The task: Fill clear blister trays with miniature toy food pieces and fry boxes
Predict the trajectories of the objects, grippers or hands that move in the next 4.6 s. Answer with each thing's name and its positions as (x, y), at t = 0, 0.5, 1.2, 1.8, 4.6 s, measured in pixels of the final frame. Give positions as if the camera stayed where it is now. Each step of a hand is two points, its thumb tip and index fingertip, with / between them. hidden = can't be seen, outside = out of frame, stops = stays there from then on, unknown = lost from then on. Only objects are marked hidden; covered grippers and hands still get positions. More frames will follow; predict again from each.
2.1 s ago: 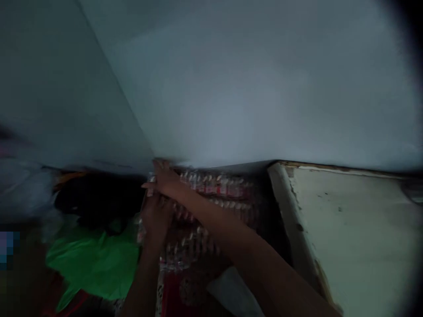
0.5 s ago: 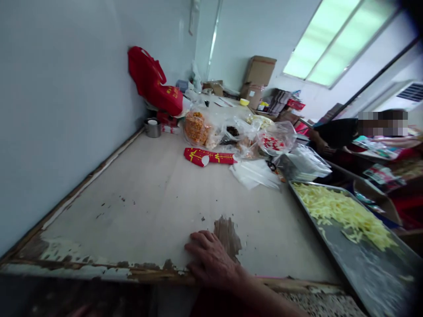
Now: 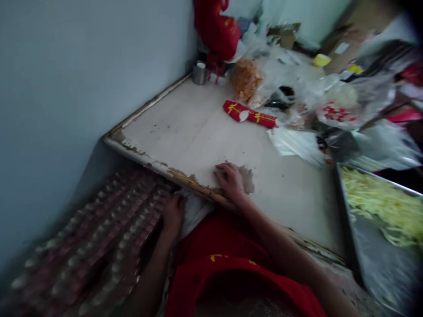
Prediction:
grey cloth rag: (194, 210) (218, 229) (305, 215) (311, 206) (311, 206)
left hand: (186, 199)/(184, 198) (216, 218)/(211, 216) (219, 171)/(218, 155) (213, 170)/(218, 152) (143, 110)/(137, 106)
right hand: (216, 172)/(215, 168) (239, 223)/(242, 183) (326, 209)/(314, 195) (286, 144)/(277, 138) unknown

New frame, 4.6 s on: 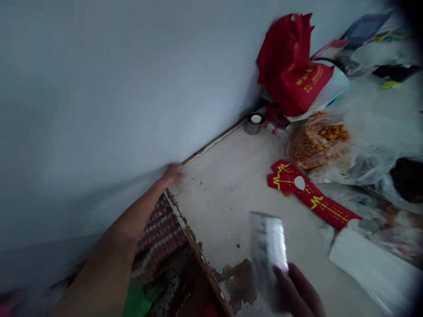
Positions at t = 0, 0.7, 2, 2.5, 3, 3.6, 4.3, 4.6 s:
stack of clear blister trays: hidden (222, 216) (232, 236) (258, 262) (272, 283) (296, 296) (272, 285) (271, 293)
clear blister tray: hidden hidden hidden (223, 220) (236, 231) (236, 231) hidden hidden
clear blister tray: hidden hidden hidden hidden hidden (257, 265) (245, 267) (237, 243)
left hand: (185, 174)/(184, 166) (211, 202)/(205, 208) (229, 231)/(222, 229) (218, 218)/(217, 210) (279, 274)/(267, 270) (250, 243)/(239, 239) (255, 238)/(243, 239) (244, 238)/(238, 219)

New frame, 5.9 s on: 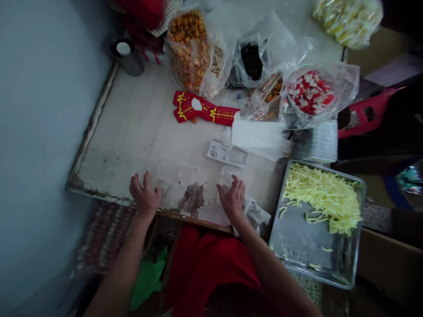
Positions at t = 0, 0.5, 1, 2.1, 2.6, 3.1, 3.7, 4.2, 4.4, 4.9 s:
grey cloth rag: (254, 214) (254, 214) (254, 214) (243, 214) (370, 169) (323, 141) stops
stack of clear blister trays: (229, 183) (226, 191) (245, 206) hidden hidden hidden hidden hidden hidden hidden
stack of clear blister trays: (227, 153) (227, 153) (227, 153) (227, 153) (227, 153) (227, 153) (237, 154) (260, 213) (278, 225) (275, 221)
clear blister tray: (161, 187) (168, 194) hidden hidden hidden hidden hidden hidden hidden hidden
clear blister tray: hidden hidden (216, 200) (226, 189) (243, 202) (228, 201) (224, 200) hidden hidden hidden
left hand: (157, 187)/(148, 173) (223, 193)/(221, 192) (214, 189)/(207, 189) (228, 199)/(222, 198) (239, 204)/(234, 191) (233, 206)/(240, 197) (232, 200)/(233, 195) (275, 212)/(261, 210) (281, 217)/(262, 216) (285, 232)/(279, 226)
right hand: (217, 184)/(230, 174) (220, 196)/(236, 172) (237, 202)/(251, 186) (253, 217)/(256, 200) (411, 185)/(415, 164) (328, 140)/(349, 132) (239, 169)/(246, 142) (259, 220)/(270, 195) (291, 237)/(287, 219) (285, 242)/(303, 222)

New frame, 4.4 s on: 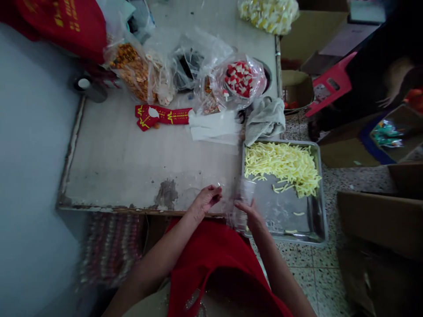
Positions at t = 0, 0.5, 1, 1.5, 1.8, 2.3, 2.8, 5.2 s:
stack of clear blister trays: (243, 201) (244, 199) (210, 175) (225, 139) (220, 138) (220, 138) (220, 138) (179, 151)
clear blister tray: hidden hidden hidden (183, 151) (196, 155) (233, 180) (228, 189) hidden
left hand: (224, 188)/(217, 193) (233, 201)/(231, 198) (200, 157)/(197, 166) (183, 148)/(182, 153) (192, 155)/(187, 159) (234, 171)/(226, 175) (220, 200)/(220, 187) (72, 157)/(70, 148)
right hand: (238, 203)/(241, 191) (236, 210)/(256, 191) (200, 173)/(206, 155) (199, 151)/(211, 132) (229, 171)/(231, 157) (277, 208)/(278, 192) (242, 162)/(249, 154) (131, 151)/(143, 127)

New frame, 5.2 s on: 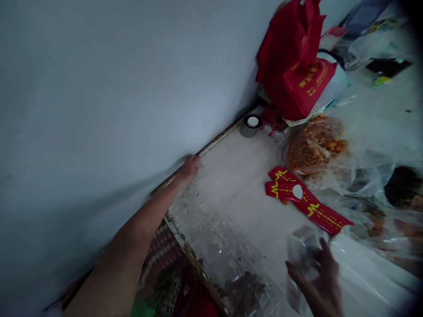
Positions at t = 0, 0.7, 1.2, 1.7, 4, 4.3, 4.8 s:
stack of clear blister trays: (304, 262) (240, 195) (267, 211) (250, 208) (292, 241) (327, 277) (309, 264)
left hand: (196, 167)/(201, 159) (243, 182)/(234, 185) (234, 169)/(227, 171) (259, 208)/(252, 208) (322, 252)/(309, 249) (310, 232)/(295, 227) (278, 233)/(283, 218)
right hand: (282, 248)/(313, 227) (230, 195)/(248, 180) (269, 201)/(269, 196) (243, 213)/(262, 197) unknown

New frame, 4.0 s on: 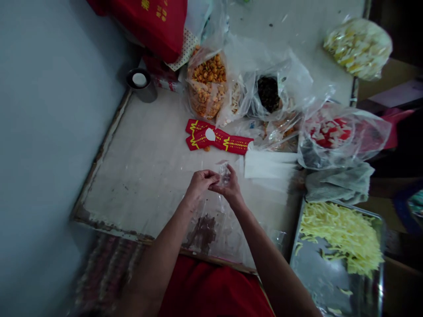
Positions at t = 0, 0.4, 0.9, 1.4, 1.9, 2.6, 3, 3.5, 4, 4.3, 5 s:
grey cloth rag: (340, 184) (340, 184) (340, 184) (340, 184) (340, 184) (340, 184) (344, 178) outside (331, 287) (338, 313) (348, 227)
stack of clear blister trays: (223, 177) (257, 186) (247, 184) (236, 176) hidden hidden hidden hidden hidden hidden hidden
left hand: (224, 176)/(220, 179) (220, 165)/(214, 167) (207, 179)/(207, 165) (192, 164)/(191, 154) (200, 167)/(200, 152) (221, 177)/(218, 171) (260, 250)/(262, 242) (271, 204)/(269, 198) (357, 305)/(324, 274) outside/(325, 293) (312, 191)/(294, 182)

